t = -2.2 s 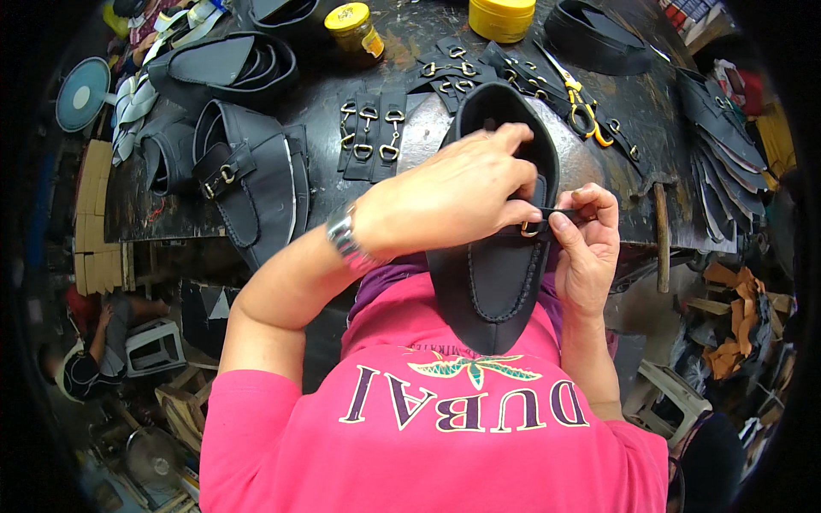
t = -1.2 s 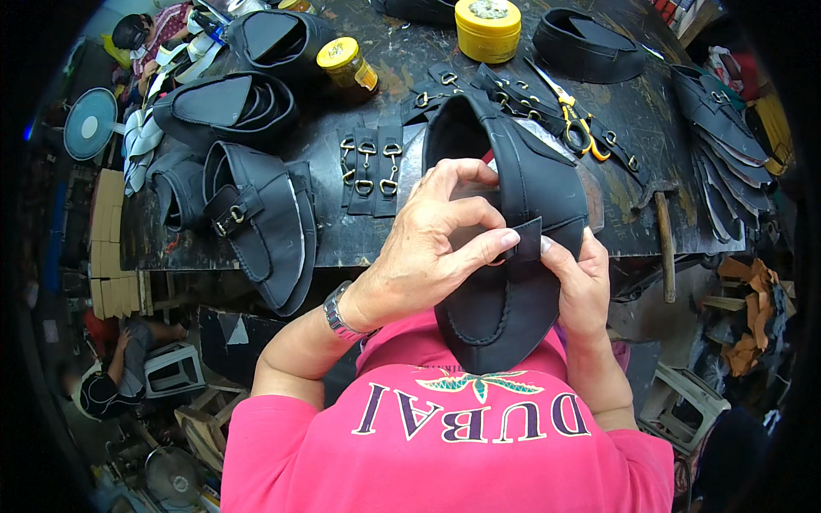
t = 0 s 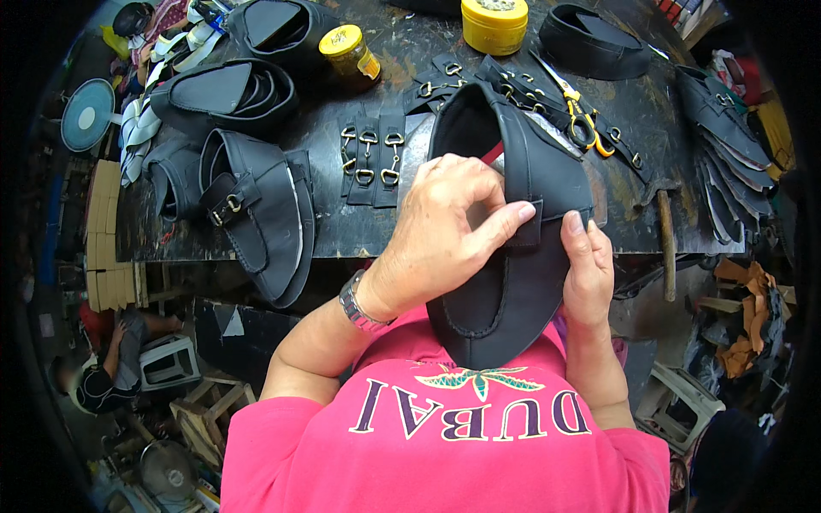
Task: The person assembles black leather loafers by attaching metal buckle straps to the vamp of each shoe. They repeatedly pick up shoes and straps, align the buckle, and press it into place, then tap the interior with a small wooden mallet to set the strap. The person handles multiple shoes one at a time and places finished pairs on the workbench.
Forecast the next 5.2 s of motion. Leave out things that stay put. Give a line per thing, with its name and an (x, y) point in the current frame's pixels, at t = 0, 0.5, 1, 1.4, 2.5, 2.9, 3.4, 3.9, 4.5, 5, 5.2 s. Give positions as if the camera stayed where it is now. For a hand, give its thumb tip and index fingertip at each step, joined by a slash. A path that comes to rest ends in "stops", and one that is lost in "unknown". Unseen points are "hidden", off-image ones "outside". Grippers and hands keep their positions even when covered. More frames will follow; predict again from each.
left hand: (518, 214)/(487, 216) (515, 196)/(480, 210) (516, 194)/(475, 209) (519, 195)/(479, 207) (511, 199)/(480, 200) (510, 216)/(494, 206) (514, 224)/(506, 170) (487, 177)/(494, 137) (447, 243)/(461, 211) (490, 207)/(504, 161) (504, 217)/(510, 200)
right hand: (565, 217)/(547, 224) (557, 202)/(541, 226) (560, 202)/(538, 216) (534, 226)/(523, 197) (524, 218)/(525, 194) (531, 218)/(530, 195) (535, 219)/(533, 194) (551, 228)/(543, 191) (561, 243)/(552, 200) (538, 243)/(526, 192) (538, 246)/(532, 204)

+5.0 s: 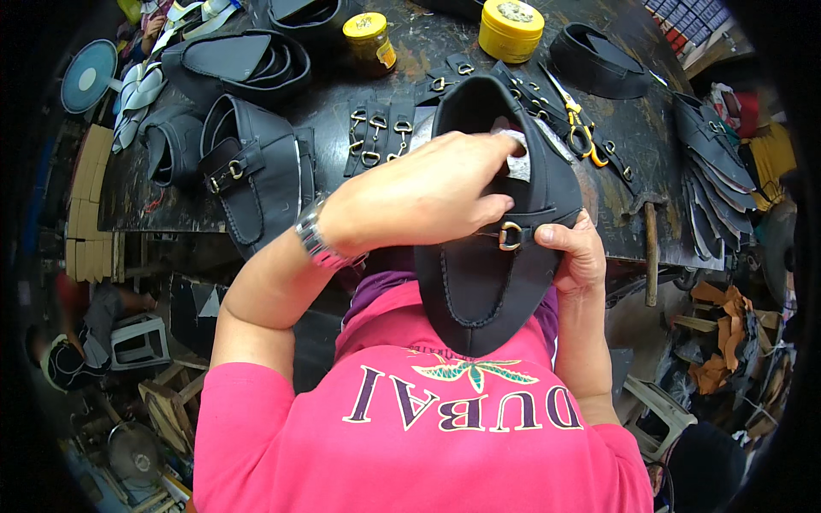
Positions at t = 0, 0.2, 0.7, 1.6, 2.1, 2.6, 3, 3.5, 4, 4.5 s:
left hand: (496, 195)/(512, 155) (507, 207)/(512, 193) (510, 198)/(501, 200) (438, 226)/(453, 184) (467, 222)/(482, 201) (449, 204)/(468, 193) (448, 208)/(464, 199) (446, 210)/(455, 189) (440, 211)/(462, 196) (443, 203)/(461, 193)
right hand: (538, 234)/(528, 188) (537, 237)/(532, 198) (527, 235)/(523, 198) (552, 237)/(541, 197) (559, 235)/(550, 199) (558, 233)/(550, 200) (552, 233)/(548, 200) (562, 237)/(558, 202) (557, 237)/(550, 202) (555, 246)/(544, 205)

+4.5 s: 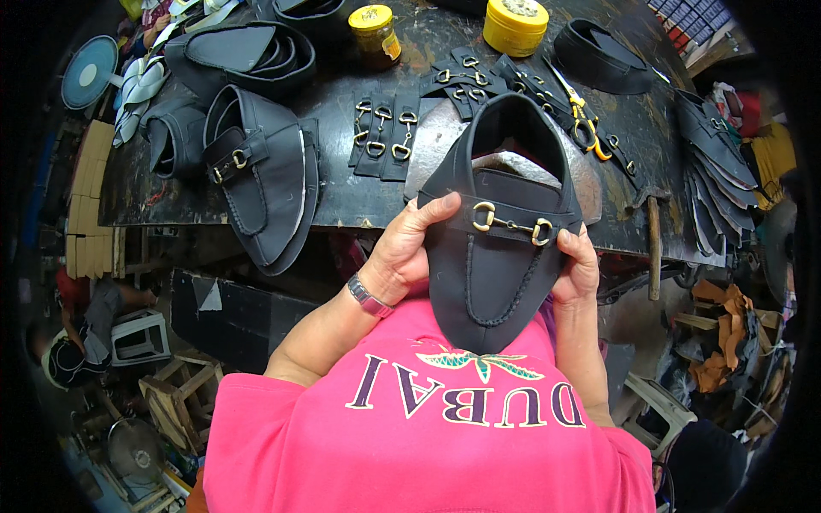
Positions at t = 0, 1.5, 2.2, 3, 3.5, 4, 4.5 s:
black leather loafer upper with buckle strap: (500, 223) (506, 229) (500, 159) (493, 159) (485, 160) (477, 177) (478, 182)
small hammer with wooden handle: (654, 233) (654, 233) (654, 233) (543, 210) (580, 186) (635, 180) (553, 150)
left hand: (449, 193)/(467, 183) (506, 249)/(500, 230) (440, 139)/(432, 112) (451, 148)/(439, 114) (453, 156)/(445, 120) (394, 117)/(413, 96) (410, 98)/(428, 94)
right hand: (560, 237)/(548, 196) (535, 237)/(537, 207) (507, 229)/(494, 198) (571, 233)/(575, 200) (561, 216)/(569, 182) (621, 219)/(639, 175) (555, 178)/(553, 141)

